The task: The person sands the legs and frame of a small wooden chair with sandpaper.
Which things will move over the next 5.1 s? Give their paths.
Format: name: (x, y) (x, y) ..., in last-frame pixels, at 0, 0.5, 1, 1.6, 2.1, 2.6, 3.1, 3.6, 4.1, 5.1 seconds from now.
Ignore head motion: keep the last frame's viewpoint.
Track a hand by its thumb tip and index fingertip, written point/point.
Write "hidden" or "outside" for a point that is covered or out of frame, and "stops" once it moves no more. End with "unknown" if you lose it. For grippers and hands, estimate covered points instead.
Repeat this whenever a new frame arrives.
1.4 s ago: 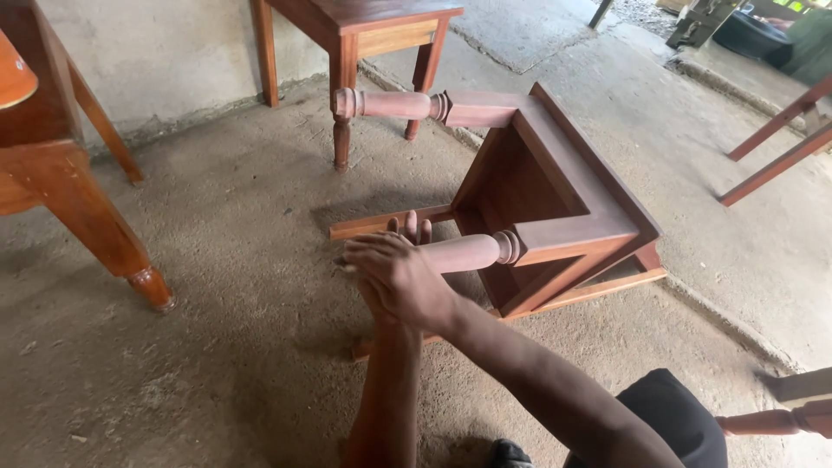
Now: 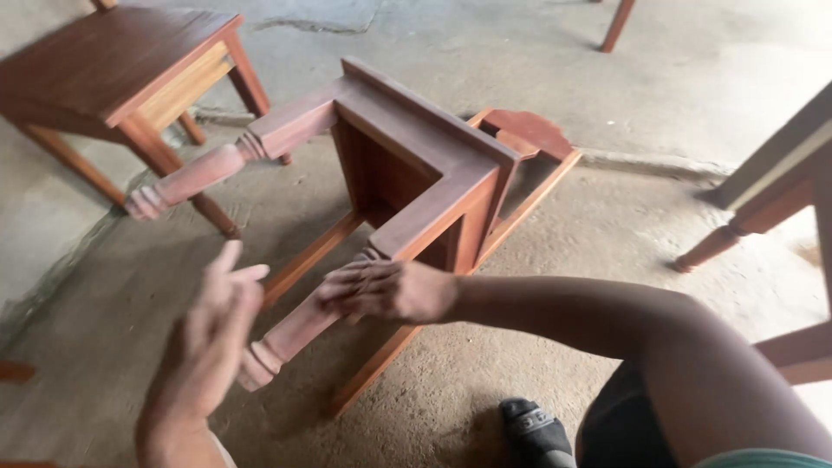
partly sanded wooden chair: (422, 189) (414, 179) (449, 170) (442, 171) (425, 177) (426, 170) (429, 174) (429, 171) (425, 175) (435, 176)
folded gray sandpaper: (348, 283) (377, 250) (399, 225) (318, 275) (275, 315) (288, 308) (318, 293) (317, 288) (274, 327) (355, 257)
left hand: (241, 278)/(228, 241) (361, 308)/(324, 292) (339, 305)/(310, 271) (231, 293)/(212, 286) (204, 316)/(174, 311) (210, 319)/(183, 309) (206, 328)/(182, 312) (203, 329)/(181, 312) (200, 328)/(182, 312) (371, 300)/(339, 282)
right hand: (367, 322)/(327, 308) (385, 248)/(377, 244) (432, 246)/(392, 229) (316, 280)/(316, 290) (285, 315)/(286, 324) (301, 326)/(293, 324) (326, 293)/(310, 305) (328, 298)/(325, 305) (284, 335)/(270, 339) (378, 255)/(359, 246)

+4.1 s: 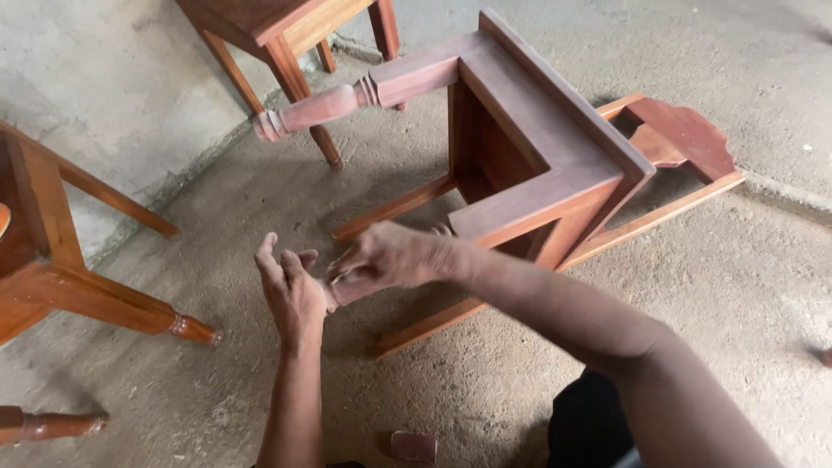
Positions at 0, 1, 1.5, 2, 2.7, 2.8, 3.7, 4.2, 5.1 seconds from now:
partly sanded wooden chair: (533, 169) (542, 172) (550, 170) (532, 174) (525, 164) (521, 177) (526, 169) stops
folded gray sandpaper: (341, 276) (433, 232) (431, 312) (365, 270) (377, 295) (410, 295) (441, 272) (479, 279) (408, 252)
left hand: (283, 253)/(274, 233) (436, 278)/(411, 249) (393, 312)/(377, 262) (342, 242)/(334, 224) (335, 239)/(336, 221) (334, 241)/(335, 223) (334, 240)/(336, 222) (336, 246)/(337, 232) (337, 245)/(339, 233)
right hand: (346, 286)/(334, 284) (456, 237)/(440, 223) (450, 315)/(422, 309) (382, 274)/(370, 267) (397, 282)/(389, 281) (432, 280)/(424, 273) (460, 257)/(454, 242) (502, 272)/(484, 263) (415, 272)/(398, 253)

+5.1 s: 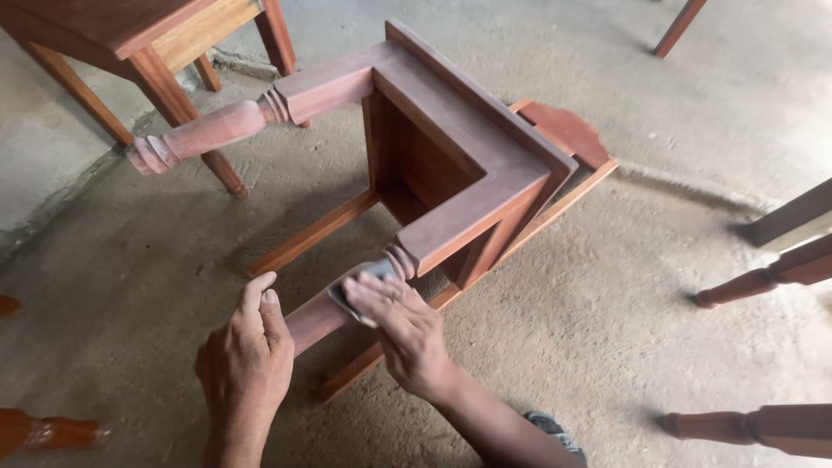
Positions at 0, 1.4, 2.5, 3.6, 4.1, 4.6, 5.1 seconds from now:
partly sanded wooden chair: (465, 175) (438, 172) (451, 164) (453, 159) (455, 160) (451, 159) (430, 170)
folded gray sandpaper: (363, 287) (450, 179) (437, 147) (441, 137) (409, 112) (472, 164) (440, 193)
left hand: (270, 294)/(267, 278) (284, 292)/(267, 291) (285, 293)/(275, 299) (283, 294)/(268, 300) (282, 294)/(263, 297) (289, 294)/(272, 296) (286, 291)/(275, 297)
right hand: (375, 309)/(352, 291) (447, 188)/(447, 193) (443, 170)/(434, 168) (443, 144)/(430, 152) (429, 116)/(404, 126) (482, 167)/(467, 167) (418, 197)/(417, 207)

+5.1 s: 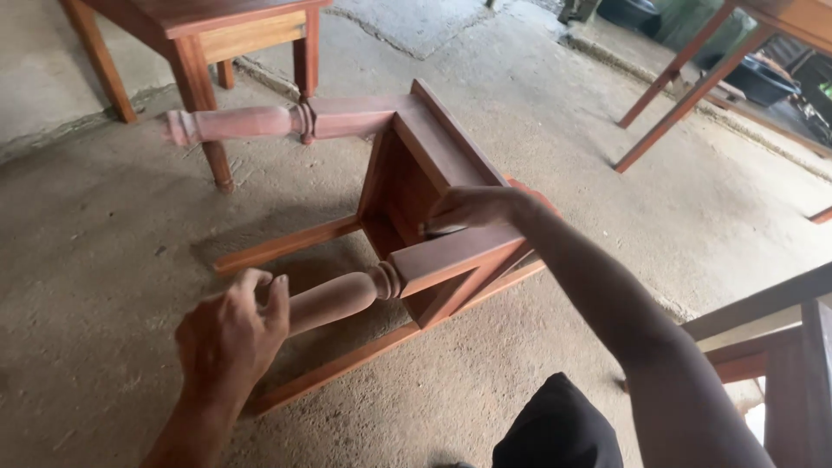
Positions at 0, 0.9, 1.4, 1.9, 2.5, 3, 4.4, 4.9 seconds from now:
partly sanded wooden chair: (435, 208) (449, 205) (455, 212) (458, 222) (453, 222) (472, 222) (453, 233) (450, 238)
folded gray sandpaper: (435, 230) (381, 251) (387, 253) (478, 241) (497, 238) (584, 244) (522, 277) (520, 279)
left hand: (281, 280)/(264, 285) (278, 281)/(264, 282) (280, 283)/(266, 283) (280, 284)/(265, 292) (293, 301)/(264, 300) (390, 305)/(364, 285) (384, 379)/(364, 344) (373, 385)/(363, 370)
right hand: (417, 229)/(412, 238) (380, 258)/(378, 265) (399, 252)/(386, 257) (465, 266)/(449, 260) (500, 257)/(493, 227) (575, 253)/(564, 237) (516, 269)/(517, 258) (517, 267)/(512, 266)

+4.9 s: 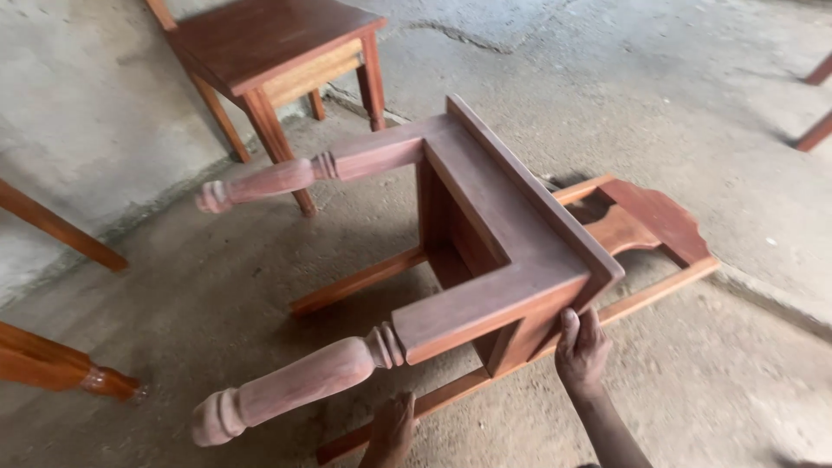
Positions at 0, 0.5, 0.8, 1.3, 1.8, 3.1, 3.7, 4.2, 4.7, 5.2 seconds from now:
partly sanded wooden chair: (501, 266) (450, 283) (419, 273) (409, 285) (374, 350) (336, 341) (320, 326) (329, 321) (332, 328) (337, 333)
folded gray sandpaper: (578, 325) (506, 244) (534, 308) (531, 330) (516, 331) (373, 361) (364, 326) (382, 360) (391, 377) (383, 386)
left hand: (419, 422)/(410, 404) outside outside/(339, 459) outside/(313, 432) outside outside outside outside/(301, 466) outside/(302, 465) outside/(294, 458)
right hand: (571, 310)/(570, 306) (481, 232)/(500, 251) (530, 300)/(538, 297) (535, 311)/(544, 309) (517, 316)/(521, 311) (393, 383)/(358, 366) (401, 341)/(351, 329) (381, 383)/(359, 371) (388, 398)/(365, 379) (370, 423)/(355, 401)

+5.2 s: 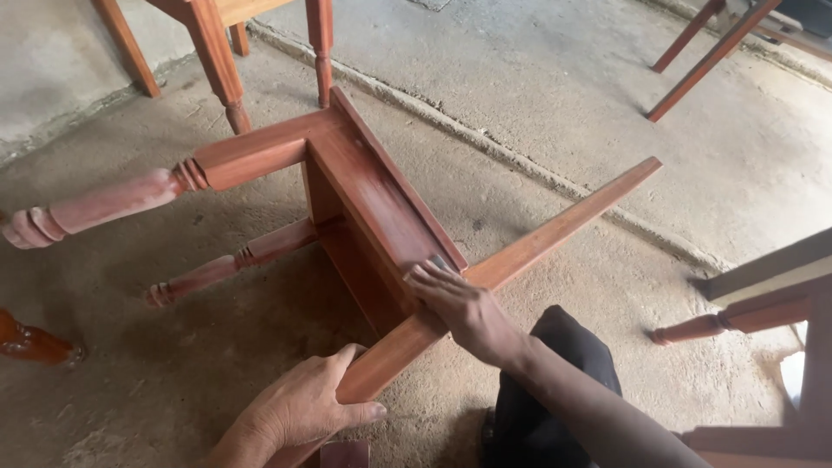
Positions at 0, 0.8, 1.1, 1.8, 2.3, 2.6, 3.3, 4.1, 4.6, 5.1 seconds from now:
partly sanded wooden chair: (380, 231) (383, 232) (380, 228) (388, 234) (383, 233) (384, 237) (384, 233) (369, 232) (362, 238) (360, 243)
folded gray sandpaper: (432, 268) (374, 214) (430, 280) (394, 209) (400, 216) (416, 236) (473, 286) (401, 196) (400, 205) (413, 226)
left hand: (382, 413)/(344, 347) (388, 415)/(349, 353) (385, 410)/(354, 358) (383, 410)/(355, 357) (386, 409)/(355, 361) (379, 410)/(342, 350) (377, 404)/(346, 353) (374, 418)/(354, 377) stops
right hand: (421, 301)/(410, 282) (397, 232)/(353, 236) (428, 308)/(412, 303) (412, 229)/(381, 218) (428, 235)/(386, 218) (433, 255)/(398, 243) (467, 309)/(443, 300) (408, 207)/(389, 203) (409, 208)/(394, 206) (427, 231)/(408, 226)

